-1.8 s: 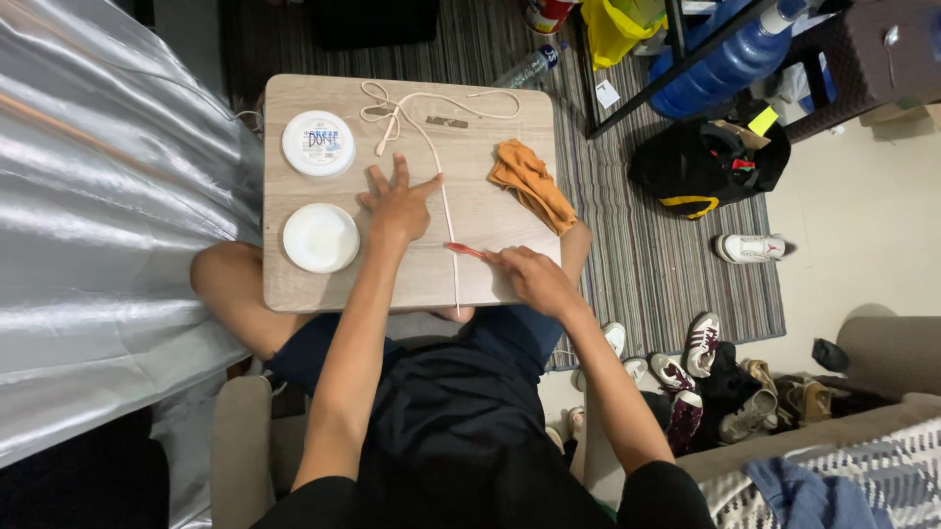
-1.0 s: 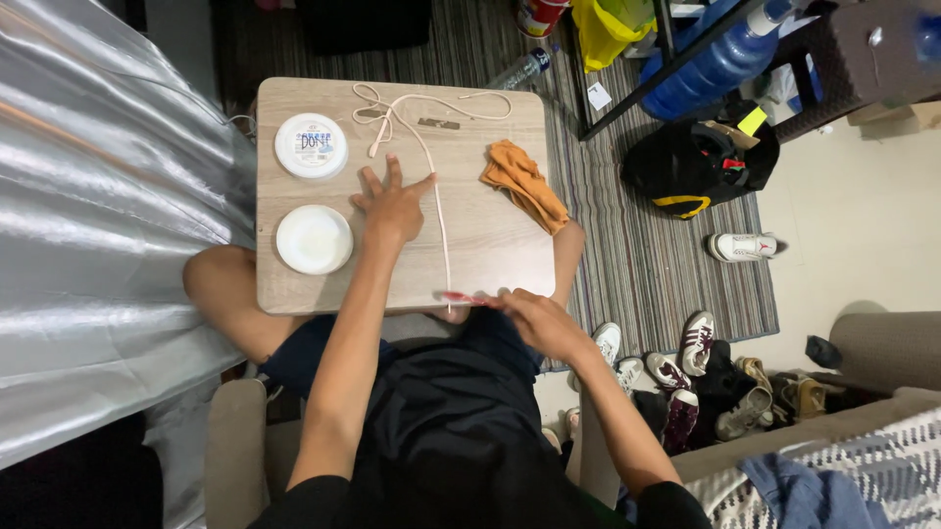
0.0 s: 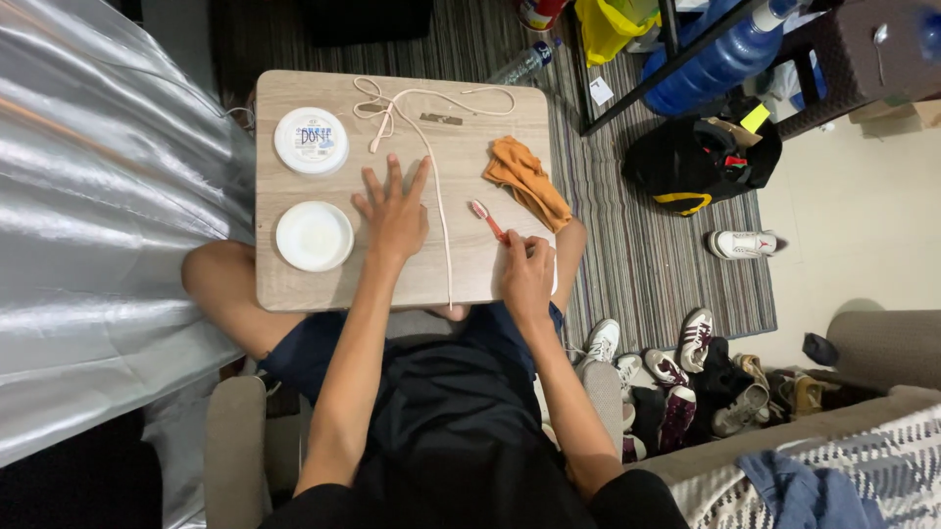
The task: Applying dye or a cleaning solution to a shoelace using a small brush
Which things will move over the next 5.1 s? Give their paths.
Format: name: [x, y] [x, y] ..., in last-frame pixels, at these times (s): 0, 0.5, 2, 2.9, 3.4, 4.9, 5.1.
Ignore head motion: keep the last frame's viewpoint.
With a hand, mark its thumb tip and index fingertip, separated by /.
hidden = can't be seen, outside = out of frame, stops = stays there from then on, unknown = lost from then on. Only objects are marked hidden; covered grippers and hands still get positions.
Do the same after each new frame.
orange cloth: [526, 181] [526, 181] [513, 185] [433, 224] [438, 231] [441, 255] [439, 255]
left hand: [419, 210]/[427, 162] [423, 205]/[425, 164] [425, 198]/[420, 174] [440, 176]/[416, 168] stops
right hand: [514, 249]/[512, 235] [522, 240]/[514, 232] [515, 183]/[521, 161] [430, 238]/[446, 212] [443, 249]/[448, 220] [442, 276]/[447, 241] [442, 272]/[445, 241]

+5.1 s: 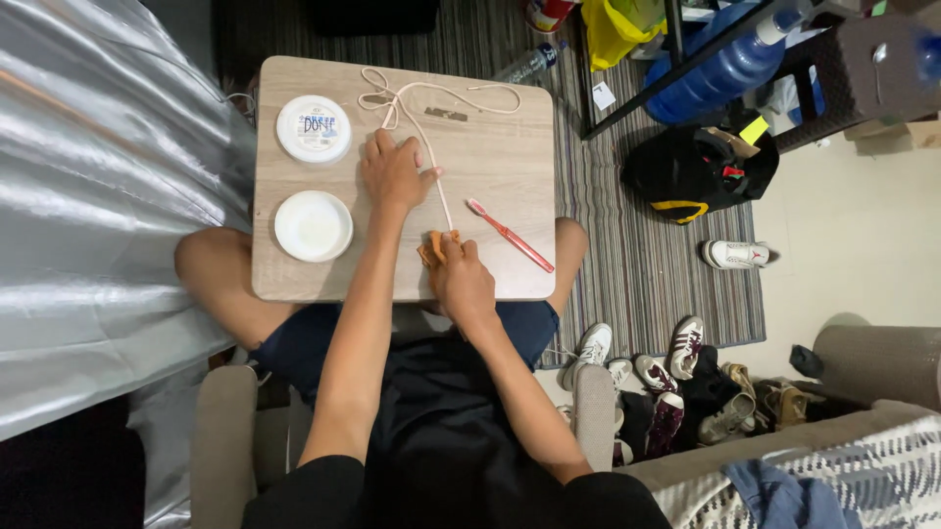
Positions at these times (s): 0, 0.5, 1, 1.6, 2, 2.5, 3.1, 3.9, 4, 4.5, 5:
orange cloth: [437, 251] [430, 208] [444, 270] [455, 306] [439, 216] [449, 255] [462, 256] [446, 244] [449, 260] [428, 206] [443, 250]
right hand: [439, 269]/[443, 237] [427, 227]/[441, 196] [448, 273]/[455, 244] [464, 312]/[465, 292] [436, 227]/[445, 207] [453, 272]/[457, 244] [459, 272]/[462, 243] [452, 264]/[452, 235] [459, 280]/[456, 251] [432, 218]/[434, 194] [457, 267]/[449, 238]

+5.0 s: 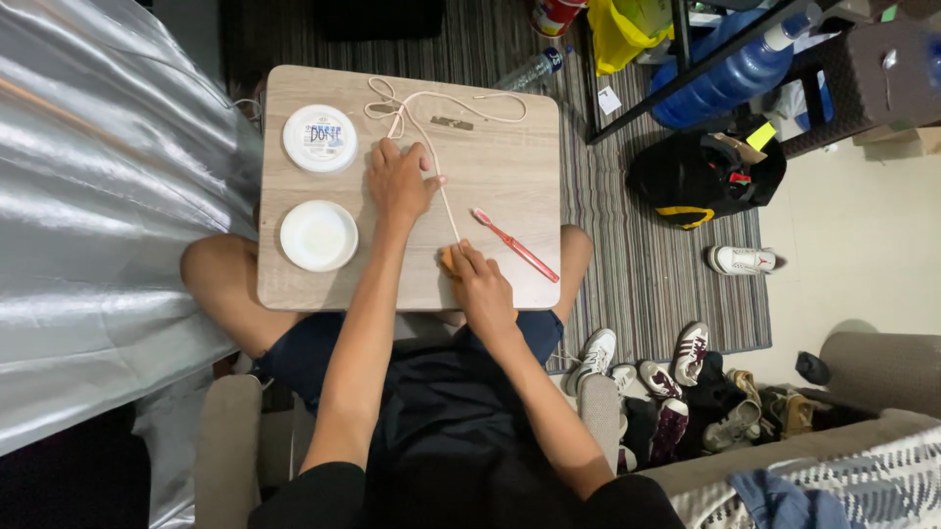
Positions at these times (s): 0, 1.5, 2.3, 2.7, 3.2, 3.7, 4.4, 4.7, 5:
orange cloth: [447, 260] [433, 219] [447, 281] [463, 340] [530, 170] [508, 154] [515, 171] stops
left hand: [441, 181]/[422, 170] [442, 183]/[422, 172] [442, 182]/[423, 172] [441, 183]/[423, 172] [440, 179]/[423, 177] [423, 171]/[424, 170] [350, 283]/[348, 290] [374, 260]/[284, 236] [365, 260]/[290, 233]
right hand: [461, 277]/[454, 248] [444, 237]/[437, 205] [463, 302]/[452, 270] [455, 325]/[444, 307] [554, 160]/[546, 143] [512, 185]/[517, 151] [530, 183]/[541, 154] [504, 277]/[516, 249] [511, 261]/[502, 246]

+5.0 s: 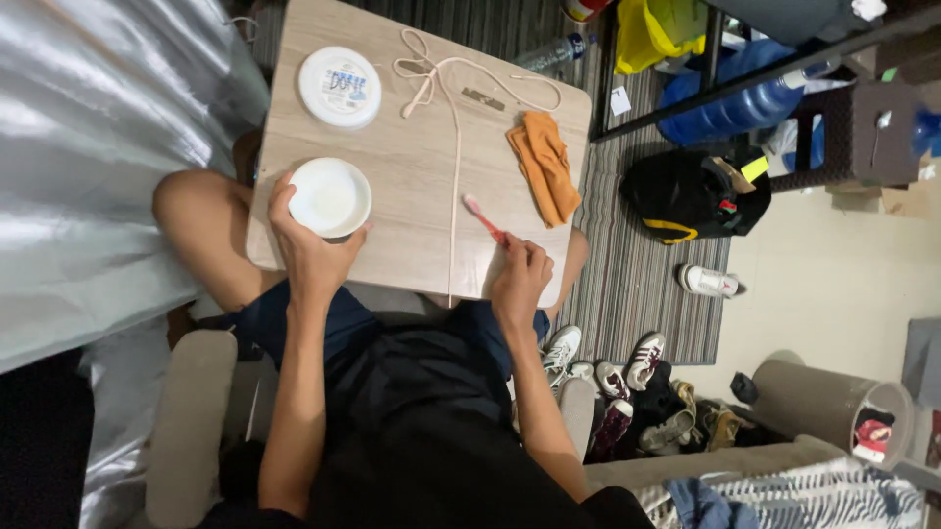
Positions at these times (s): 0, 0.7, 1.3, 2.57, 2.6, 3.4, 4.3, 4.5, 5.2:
red toothbrush: [501, 238] [468, 279] [459, 292] [449, 317] [448, 318] [451, 316] [462, 304] [458, 315] [459, 312]
open white tub of cleaning paste: [328, 198] [391, 257] [401, 275] [430, 282] [430, 282] [422, 283] stops
left hand: [366, 228]/[290, 187] [358, 277]/[365, 204] [366, 277]/[402, 222] [386, 255]/[430, 227] [385, 254]/[430, 227] [373, 247]/[418, 232] [371, 250]/[424, 222] [370, 262]/[430, 226] [373, 251]/[419, 224]
right hand: [513, 252]/[507, 235] [484, 296]/[475, 273] [477, 314]/[462, 295] [465, 340]/[451, 313] [464, 341]/[450, 315] [473, 342]/[454, 317] [483, 332]/[466, 308] stops

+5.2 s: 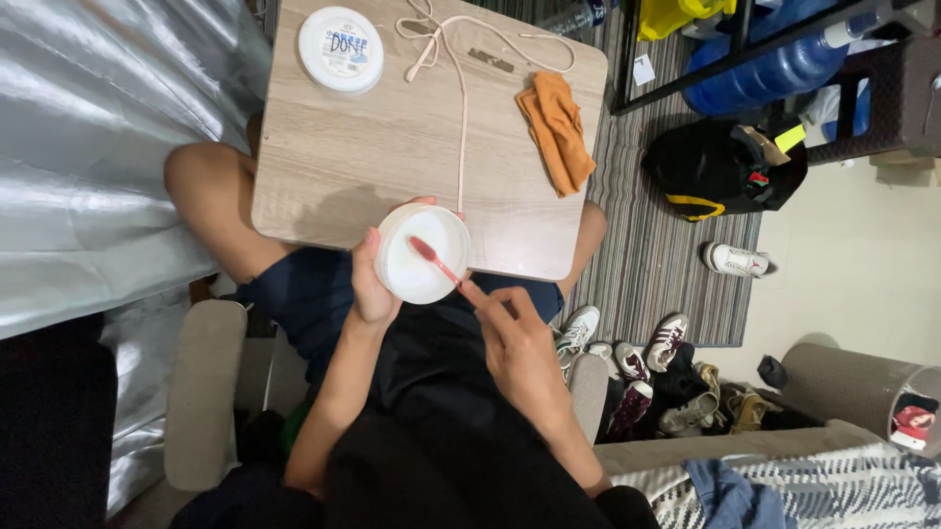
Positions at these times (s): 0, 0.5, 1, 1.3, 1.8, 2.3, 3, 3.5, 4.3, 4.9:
red toothbrush: [460, 284] [452, 288] [472, 267] [463, 274] [449, 281] [505, 243] [520, 239] [529, 237] [515, 238] [512, 238]
open white tub of cleaning paste: [422, 253] [421, 253] [425, 256] [425, 255] [424, 252] [340, 194] [367, 118] stops
left hand: [372, 221]/[420, 194] [373, 239]/[439, 201] [375, 232]/[441, 197] [376, 234]/[439, 199] [376, 231]/[441, 196] [305, 207]/[285, 163] [420, 215]/[412, 195] [465, 197]/[465, 160] [475, 206]/[467, 154] [478, 207]/[465, 149]
right hand: [482, 310]/[463, 286] [474, 315]/[454, 292] [495, 297]/[475, 272] [488, 301]/[464, 286] [475, 309]/[450, 288] [517, 282]/[512, 248] [530, 271]/[530, 230] [532, 268]/[530, 227] [519, 263]/[513, 229] [517, 257]/[509, 228]

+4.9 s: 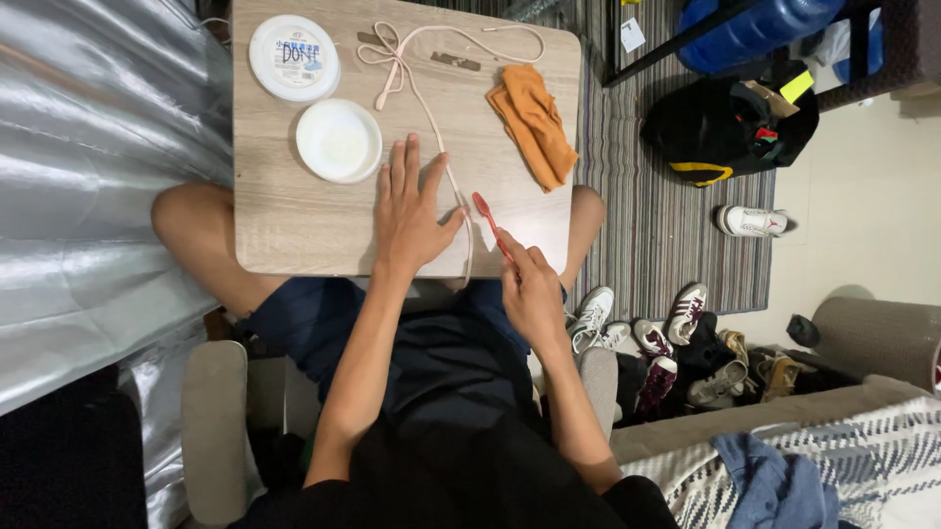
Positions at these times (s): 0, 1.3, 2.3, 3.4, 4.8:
red toothbrush: [501, 242] [489, 233] [480, 220] [487, 233] [481, 212]
right hand: [509, 262]/[498, 232] [497, 247]/[482, 232] [493, 235]/[480, 221] [498, 253]/[484, 238] [487, 228]/[480, 217]

